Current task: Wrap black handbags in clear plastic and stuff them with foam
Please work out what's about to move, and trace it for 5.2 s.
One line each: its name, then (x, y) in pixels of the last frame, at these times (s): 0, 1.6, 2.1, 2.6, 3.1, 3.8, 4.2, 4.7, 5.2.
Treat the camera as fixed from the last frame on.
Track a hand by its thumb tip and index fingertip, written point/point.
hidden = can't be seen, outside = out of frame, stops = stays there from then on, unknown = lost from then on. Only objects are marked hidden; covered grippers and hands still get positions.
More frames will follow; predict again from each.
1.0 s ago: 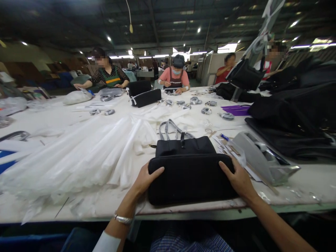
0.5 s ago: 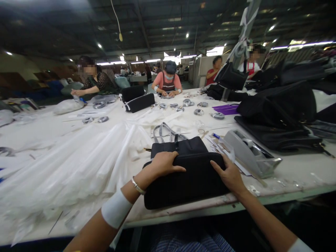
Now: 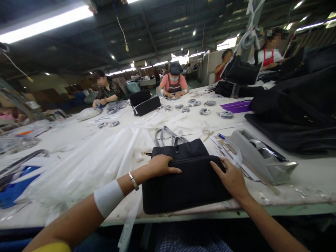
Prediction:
black handbag with gold clasp: (184, 178) (177, 159) (167, 132) (183, 168) (187, 174) (189, 172) (189, 173) (190, 172) (183, 175)
clear plastic wrapping strip: (131, 218) (138, 233) (126, 81) (137, 148) (143, 187) (146, 186) (140, 188) (127, 184) (171, 182)
left hand: (182, 173)/(171, 166) (166, 150)/(171, 141) (159, 140)/(167, 131) (175, 191)/(183, 188) (136, 182)/(142, 188) (141, 185)/(147, 181) (135, 185)/(132, 177) (117, 185)/(120, 177) (180, 181)/(187, 173)
right hand: (212, 162)/(216, 159) (180, 153)/(169, 148) (159, 137)/(157, 125) (169, 180)/(166, 166) (171, 185)/(167, 168) (165, 188)/(159, 171) (165, 188)/(160, 171) (166, 189)/(160, 171) (208, 186)/(201, 181)

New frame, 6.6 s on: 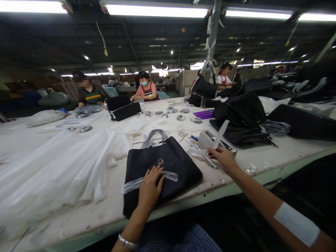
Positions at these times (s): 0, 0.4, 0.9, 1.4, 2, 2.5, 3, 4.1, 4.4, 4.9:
clear plastic wrapping strip: (150, 178) (151, 179) (150, 178) (150, 179) (151, 176) (157, 176) (156, 173) (148, 172) (156, 170) (162, 167)
left hand: (163, 177)/(164, 168) (163, 177)/(164, 168) (162, 177)/(163, 168) (162, 177)/(163, 168) (159, 173)/(162, 168) (130, 170)/(133, 167) (125, 171)/(130, 170) (80, 158)/(95, 151) (115, 149)/(122, 140) (161, 157)/(162, 152)
right hand: (207, 148)/(208, 151) (208, 150)/(211, 138) (191, 148)/(191, 148) (192, 153)/(190, 144) (189, 145)/(187, 144) (162, 175)/(156, 172) (156, 171)/(155, 170) (155, 192)/(146, 176) (154, 192)/(146, 177) (150, 193)/(142, 183)

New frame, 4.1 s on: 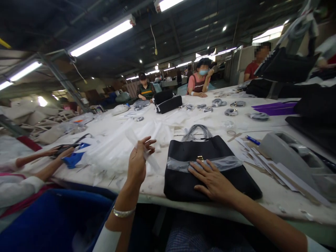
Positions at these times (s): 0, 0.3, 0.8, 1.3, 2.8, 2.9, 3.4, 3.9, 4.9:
clear plastic wrapping strip: (192, 166) (200, 166) (206, 165) (206, 165) (194, 167) stops
left hand: (143, 141)/(151, 137) (166, 138)/(171, 131) (205, 154)/(207, 149) (206, 161)/(210, 154) (224, 178)/(212, 151) (220, 173)/(211, 151) (209, 171)/(216, 167) (214, 176)/(218, 166) (215, 177)/(217, 167)
right hand: (196, 187)/(188, 169) (195, 187)/(188, 169) (192, 186)/(184, 174) (220, 180)/(213, 170) (218, 164)/(218, 161) (219, 164)/(219, 161) (222, 165)/(221, 163) outside outside

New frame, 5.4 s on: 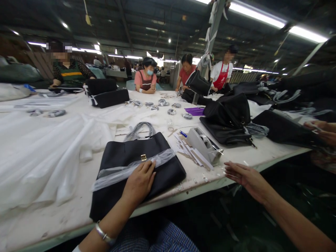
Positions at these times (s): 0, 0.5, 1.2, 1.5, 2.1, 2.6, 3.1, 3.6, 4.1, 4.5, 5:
left hand: (155, 173)/(156, 162) (160, 177)/(158, 163) (162, 179)/(156, 164) (161, 179)/(156, 163) (161, 179)/(157, 164) (159, 178)/(157, 165) (160, 179)/(158, 164) (160, 178)/(157, 164) (160, 178)/(157, 165) (160, 181)/(156, 168) (159, 181)/(157, 167)

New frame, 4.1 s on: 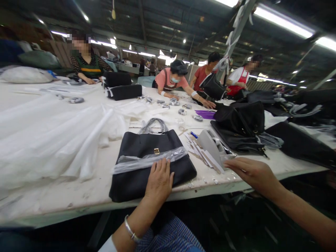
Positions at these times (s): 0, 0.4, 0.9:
right hand: (230, 167)/(224, 164) (168, 160)/(170, 164) (168, 158)/(175, 161)

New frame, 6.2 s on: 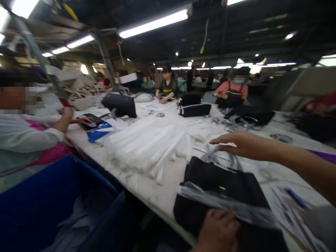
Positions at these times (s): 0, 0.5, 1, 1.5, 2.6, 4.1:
black handbag with gold clasp: hidden (229, 211) (232, 213) (228, 200) (223, 192) (239, 182)
clear plastic wrapping strip: hidden (229, 209) (232, 213) (226, 202) (229, 180) (229, 180)
right hand: (218, 149)/(209, 145) (243, 230)/(235, 204) (243, 223)/(236, 200) (205, 169)/(201, 165) (208, 172)/(202, 164) (217, 166)/(211, 158)

